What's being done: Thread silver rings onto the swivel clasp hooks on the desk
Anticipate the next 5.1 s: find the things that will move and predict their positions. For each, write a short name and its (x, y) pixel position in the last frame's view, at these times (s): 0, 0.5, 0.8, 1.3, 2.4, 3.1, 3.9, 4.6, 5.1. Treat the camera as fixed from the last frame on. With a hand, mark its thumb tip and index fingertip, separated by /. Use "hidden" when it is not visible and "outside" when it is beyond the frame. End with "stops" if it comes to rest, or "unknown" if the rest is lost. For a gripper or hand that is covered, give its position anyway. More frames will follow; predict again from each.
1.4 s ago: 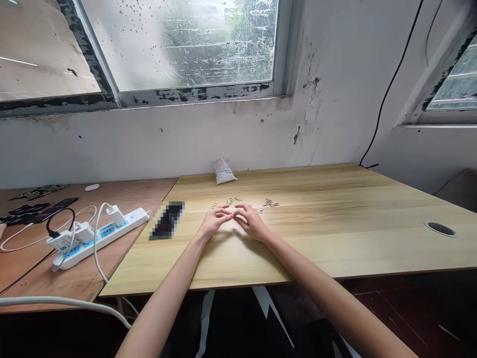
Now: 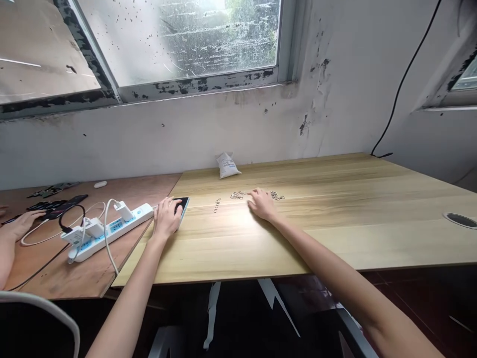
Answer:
silver swivel clasp hook: hidden hidden (259, 206) (251, 206) (250, 207) (244, 210) stops
left hand: (181, 205)/(184, 201) (222, 206)/(220, 203) (223, 199)/(221, 194) (226, 203)/(225, 198) (240, 204)/(239, 198) (235, 209)/(236, 210) (237, 215)/(238, 216) (241, 211)/(242, 211) (242, 213)/(243, 213)
right hand: (251, 200)/(248, 196) (267, 204)/(267, 205) (261, 210)/(263, 208) (253, 212)/(253, 206) (248, 212)/(248, 205) (243, 207)/(245, 208) (240, 212)/(239, 215) stops

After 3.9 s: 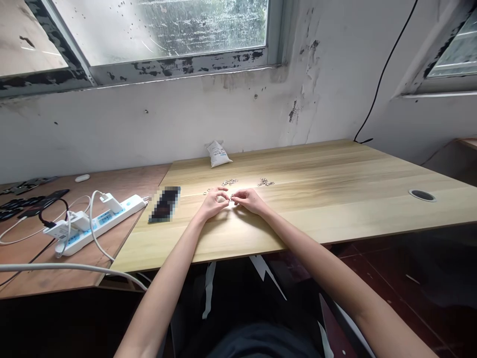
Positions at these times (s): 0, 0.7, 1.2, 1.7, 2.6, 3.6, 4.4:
left hand: (228, 202)/(229, 203) (232, 198)/(232, 198) (233, 200)/(234, 200) (229, 198)/(231, 198) (236, 206)/(239, 206) (255, 283)/(252, 273) (229, 203)/(230, 204)
right hand: (231, 199)/(230, 202) (230, 201)/(232, 202) (232, 198)/(233, 201) (235, 195)/(235, 195) (294, 268)/(287, 267) (263, 202)/(262, 203) (236, 197)/(238, 198)

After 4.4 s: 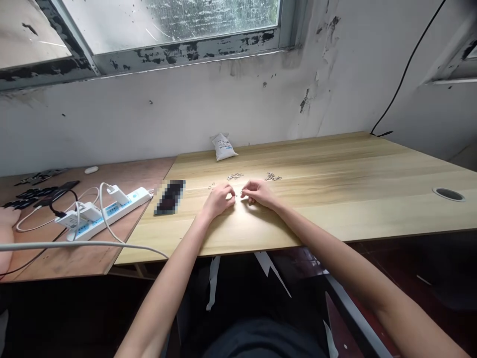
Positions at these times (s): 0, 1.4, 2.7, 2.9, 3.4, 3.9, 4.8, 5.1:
right hand: (241, 191)/(243, 192) (241, 199)/(238, 200) (241, 196)/(239, 198) (241, 197)/(239, 199) (241, 197)/(239, 201) (241, 195)/(242, 198) (242, 193)/(239, 193) (234, 201)/(237, 195)

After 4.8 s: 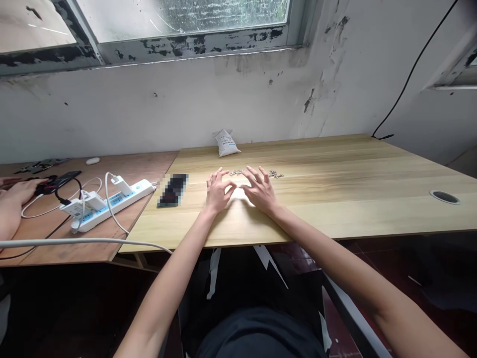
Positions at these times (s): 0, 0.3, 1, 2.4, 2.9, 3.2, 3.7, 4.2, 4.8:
left hand: (234, 187)/(235, 188) (233, 184)/(235, 185) (236, 189)/(236, 187) (237, 187)/(237, 187) (238, 191)/(238, 186) (238, 185)/(239, 187) (237, 179)/(237, 180) (228, 181)/(228, 182) (225, 178)/(228, 183)
right hand: (244, 188)/(241, 188) (236, 196)/(239, 190) (245, 186)/(243, 188) (241, 188)/(241, 189) (248, 184)/(246, 188) (242, 186)/(242, 189) (244, 179)/(242, 181) (258, 165)/(256, 165) (274, 170)/(276, 176)

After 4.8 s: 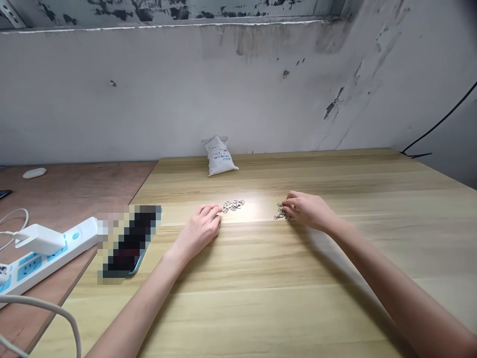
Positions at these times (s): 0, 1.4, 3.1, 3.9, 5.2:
silver swivel clasp hook: (281, 207) (240, 228) (242, 230) (247, 220) (243, 227)
left hand: (216, 219)/(219, 225) (233, 240)/(233, 239) (231, 337)/(240, 344) (241, 211)/(240, 222) (239, 228)/(245, 231)
right hand: (286, 206)/(287, 213) (244, 233)/(243, 236) (246, 234)/(245, 236) (249, 226)/(251, 232) (245, 229)/(242, 231)

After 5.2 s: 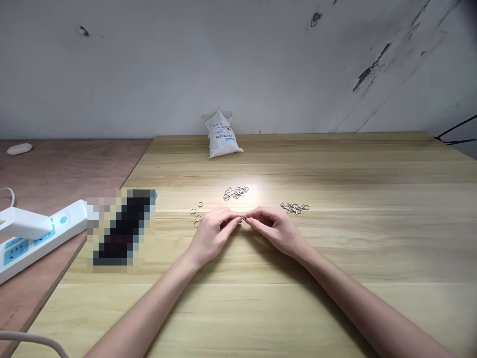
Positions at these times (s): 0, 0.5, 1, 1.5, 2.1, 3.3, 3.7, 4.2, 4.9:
left hand: (240, 219)/(247, 222) (243, 219)/(241, 224) (244, 224)/(247, 229) (243, 223)/(244, 226) (241, 220)/(241, 225) (232, 216)/(234, 217) (233, 217)/(236, 222) (236, 220)/(239, 224) (234, 219)/(235, 223)
right hand: (247, 220)/(244, 222) (246, 221)/(245, 223) (246, 220)/(245, 223) (246, 221)/(243, 224) (244, 218)/(240, 220) (248, 217)/(246, 222) (246, 221)/(248, 227) (246, 224)/(249, 232) (246, 225)/(250, 234)

